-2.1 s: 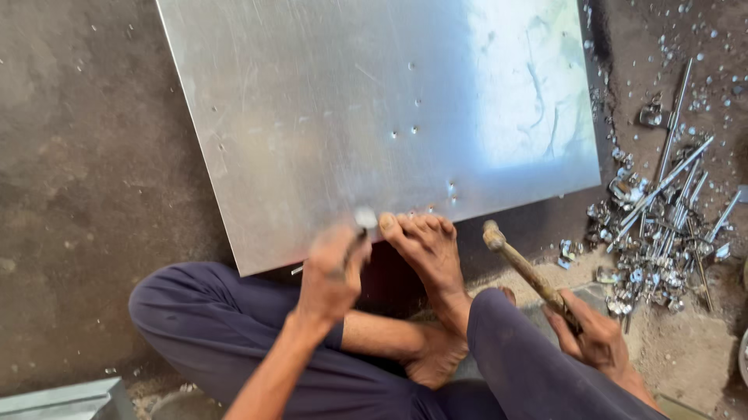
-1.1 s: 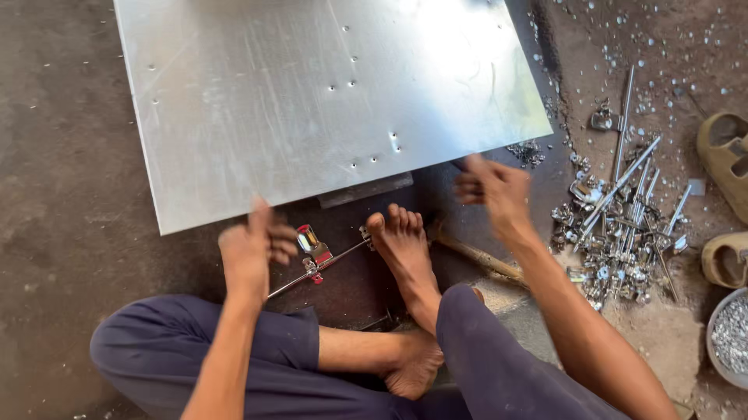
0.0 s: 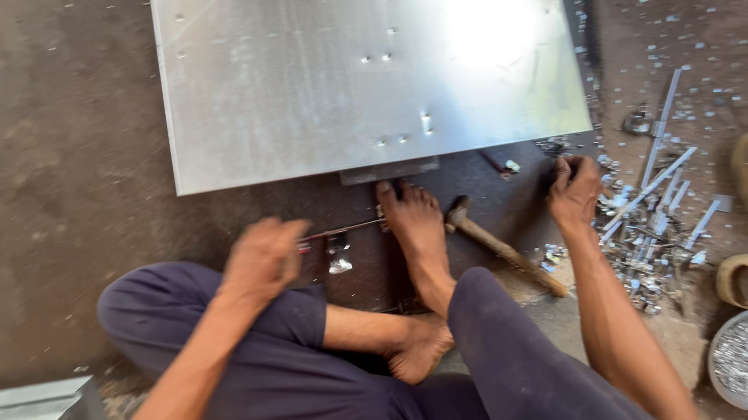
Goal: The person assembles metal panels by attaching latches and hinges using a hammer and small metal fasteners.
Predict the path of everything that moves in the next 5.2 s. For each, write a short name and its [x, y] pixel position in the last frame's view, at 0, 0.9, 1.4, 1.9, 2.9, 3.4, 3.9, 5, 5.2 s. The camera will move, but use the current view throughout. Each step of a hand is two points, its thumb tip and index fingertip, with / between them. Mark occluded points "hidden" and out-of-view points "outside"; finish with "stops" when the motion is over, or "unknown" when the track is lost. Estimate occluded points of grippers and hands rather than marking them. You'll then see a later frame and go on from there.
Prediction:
sheet metal door panel: [368, 41] [368, 41] [368, 41] [368, 41] [392, 33] outside [378, 52] [342, 53] [354, 40]
small shiny bolt guide bracket: [339, 264] [422, 193] [431, 208] [440, 197] [414, 140] hidden hidden hidden hidden
left hand: [286, 249]/[299, 225] [419, 218]/[421, 199] [408, 230]/[414, 218] [415, 209]/[420, 197] [280, 169]/[277, 161] [401, 152]/[429, 154] [399, 159]/[404, 163] [373, 191]/[382, 185] [380, 184]/[386, 181]
right hand: [564, 158]/[570, 160] [432, 216]/[431, 209] [448, 215]/[444, 196] [446, 190]/[448, 172] [402, 187]/[410, 149] [595, 89]/[605, 72] [467, 176]/[432, 160] [472, 177]/[480, 174] [476, 164]/[484, 162]

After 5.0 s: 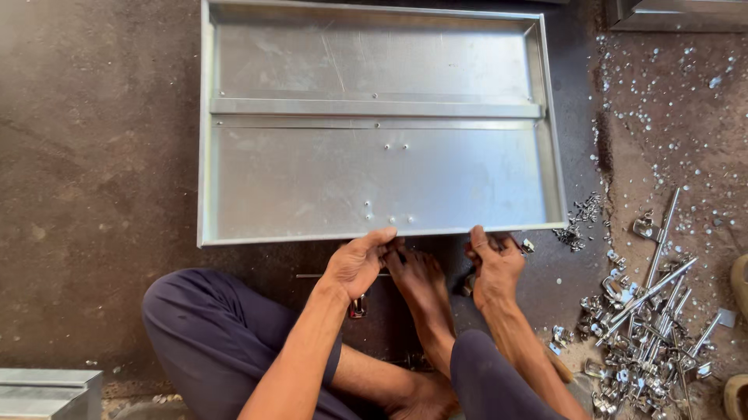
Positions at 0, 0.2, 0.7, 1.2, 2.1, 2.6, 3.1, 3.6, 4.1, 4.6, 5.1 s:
sheet metal door panel: [380, 120] [391, 112] [383, 102] [388, 111] [395, 117] [423, 104] [446, 110] [442, 103] [442, 108] [457, 106] [457, 106]
wooden-handled hammer: [520, 329] [520, 329] [520, 316] [469, 250] [521, 189] [526, 173] [501, 236] [649, 316] [493, 250] [535, 302] [535, 302]
small shiny latch staple plate: [527, 245] [527, 245] [527, 245] [527, 245] [527, 245] [527, 245] [527, 245] [527, 245] [527, 245] [558, 251] [521, 282]
left hand: [392, 233]/[399, 231] [399, 228]/[403, 228] [398, 223]/[398, 216] [401, 224]/[385, 200] [384, 217]/[393, 212] [419, 216]/[415, 211] [408, 216]/[393, 195] [401, 214]/[392, 193] [409, 209]/[387, 188] [557, 259]/[565, 248] [519, 287]/[527, 274]
right hand: [480, 233]/[487, 232] [484, 222]/[490, 222] [535, 332]/[542, 333] [485, 294]/[485, 296] [499, 254]/[515, 265] [503, 224]/[519, 227] [497, 291]/[495, 300] [503, 288]/[499, 290] [492, 304]/[497, 303] [588, 301]/[590, 293] [624, 247]/[632, 236]

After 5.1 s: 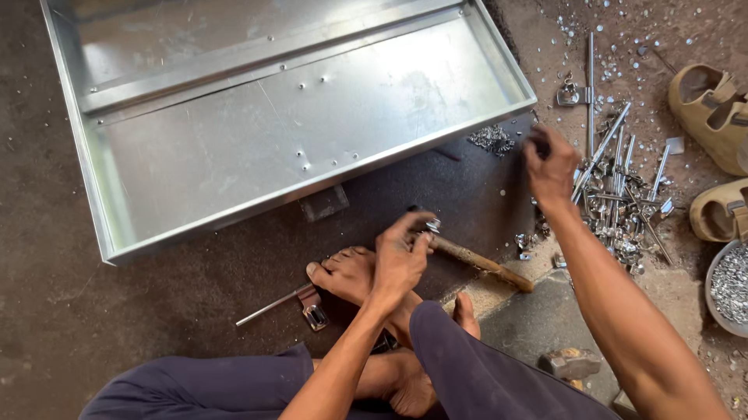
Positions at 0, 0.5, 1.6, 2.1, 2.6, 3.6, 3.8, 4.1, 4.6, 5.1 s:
sheet metal door panel: [284, 68] [284, 68] [284, 68] [211, 29] [245, 58] [298, 101] [298, 97] [291, 92] [290, 68] [291, 116]
small shiny latch staple plate: [430, 226] [405, 203] [379, 231] [261, 77] outside hidden hidden hidden hidden hidden
left hand: [428, 233]/[432, 216] [402, 219]/[405, 208] [335, 221]/[328, 201] outside unknown
right hand: [524, 143]/[528, 129] [417, 219]/[418, 211] [390, 225]/[383, 212] [283, 110]/[285, 83] outside [353, 205]/[345, 202] [348, 200]/[340, 200] [338, 192]/[335, 190] [340, 167]/[342, 161] [390, 210]/[411, 197]

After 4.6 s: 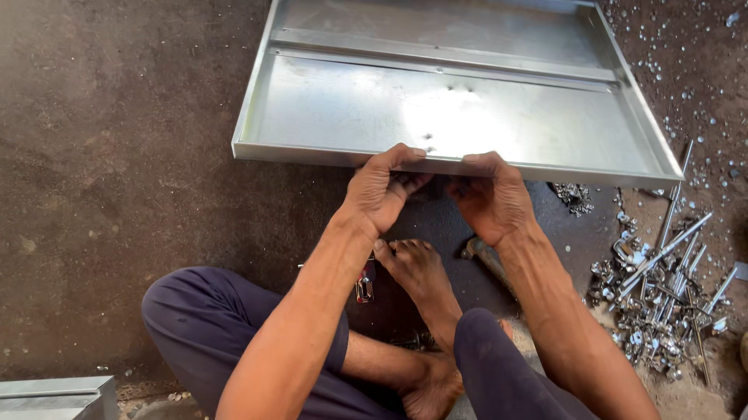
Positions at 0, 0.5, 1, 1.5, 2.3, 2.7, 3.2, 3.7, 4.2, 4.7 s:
sheet metal door panel: [444, 72] [417, 113] [431, 120] [419, 120] [424, 117] [426, 125] [436, 115] [462, 71] [426, 100] [431, 98]
wooden-handled hammer: [497, 268] [497, 268] [520, 311] [478, 252] [448, 238] [476, 243] [524, 308] [515, 292] [505, 276] [495, 259]
left hand: [409, 160]/[411, 160] [412, 234]/[410, 227] [402, 237]/[394, 223] [401, 237]/[396, 225] [399, 235]/[391, 222] [398, 235]/[390, 219] [397, 221]/[396, 216] [408, 142]/[410, 146] [383, 193]/[404, 192] [272, 141]/[241, 140]
right hand: [473, 165]/[473, 162] [484, 223]/[502, 220] [536, 343]/[545, 334] [489, 301]/[490, 284] [480, 276]/[487, 298] [497, 289]/[498, 297] [533, 332]/[539, 327] [397, 176]/[400, 153] [457, 209]/[459, 188] [509, 278]/[532, 252]

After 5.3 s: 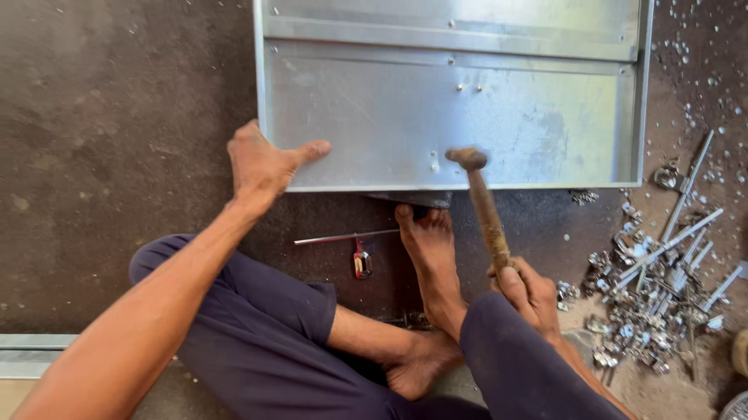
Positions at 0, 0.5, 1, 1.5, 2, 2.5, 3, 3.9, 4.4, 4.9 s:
sheet metal door panel: [452, 58] [448, 67] [445, 59] [443, 54] outside [551, 123] [508, 99] [486, 79] stops
wooden-handled hammer: [487, 219] [462, 222] [664, 312] [515, 252] [546, 279] stops
sliding bolt latch with hasp: [354, 236] [354, 236] [354, 236] [354, 236] [354, 236] [354, 236] [299, 221] [262, 145] [440, 103] [424, 83]
left hand: [324, 148]/[290, 136] [325, 146]/[290, 131] [321, 150]/[288, 141] [333, 171]/[294, 95] [395, 59]/outside [313, 173]/[355, 197] [333, 204]/[344, 194] [282, 123]/[274, 121] [500, 122]/[499, 120] [483, 87]/[483, 84]
right hand: [512, 274]/[495, 278] [491, 260]/[489, 271] [496, 273]/[493, 277] [524, 283]/[534, 285] [459, 258]/[463, 242] [553, 284]/[532, 256] [530, 255]/[515, 279] [610, 169]/[616, 167] [595, 158]/[595, 157] [583, 171]/[579, 176]

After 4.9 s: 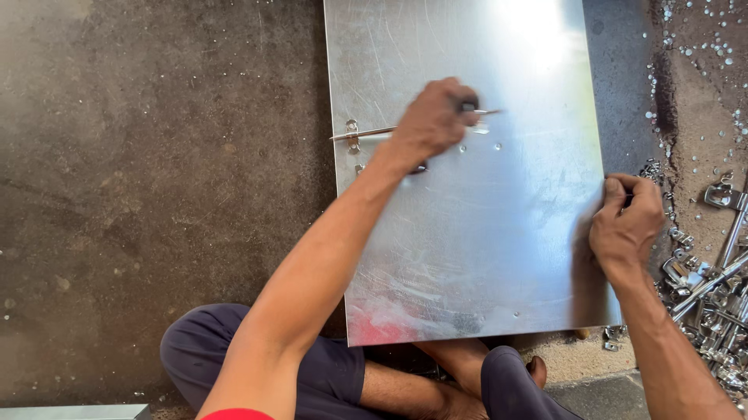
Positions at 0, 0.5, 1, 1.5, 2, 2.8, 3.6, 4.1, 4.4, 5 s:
sheet metal door panel: [467, 146] [467, 146] [467, 146] [467, 146] [467, 146] [467, 146] [524, 179] [617, 136] [428, 143] [428, 136]
sliding bolt latch with hasp: [415, 126] [386, 140] [387, 138] [394, 136] [395, 137] [399, 138] [531, 80] [488, 230] [475, 279] [482, 278]
left hand: [480, 119]/[480, 115] [432, 140]/[430, 130] [434, 137]/[431, 128] [437, 138]/[436, 124] [437, 139]/[438, 126] [425, 140]/[438, 127] [476, 324]/[447, 145] [517, 374]/[687, 394] [390, 332]/[418, 311] [379, 205]/[388, 192]
right hand: [616, 184]/[612, 189] [523, 144]/[523, 136] [438, 117]/[436, 119] [460, 93]/[463, 92] [460, 139]/[455, 136] [444, 142]/[451, 128] [568, 116]/[566, 77] [544, 179]/[517, 165] [499, 204]/[465, 199] [499, 206]/[461, 196]

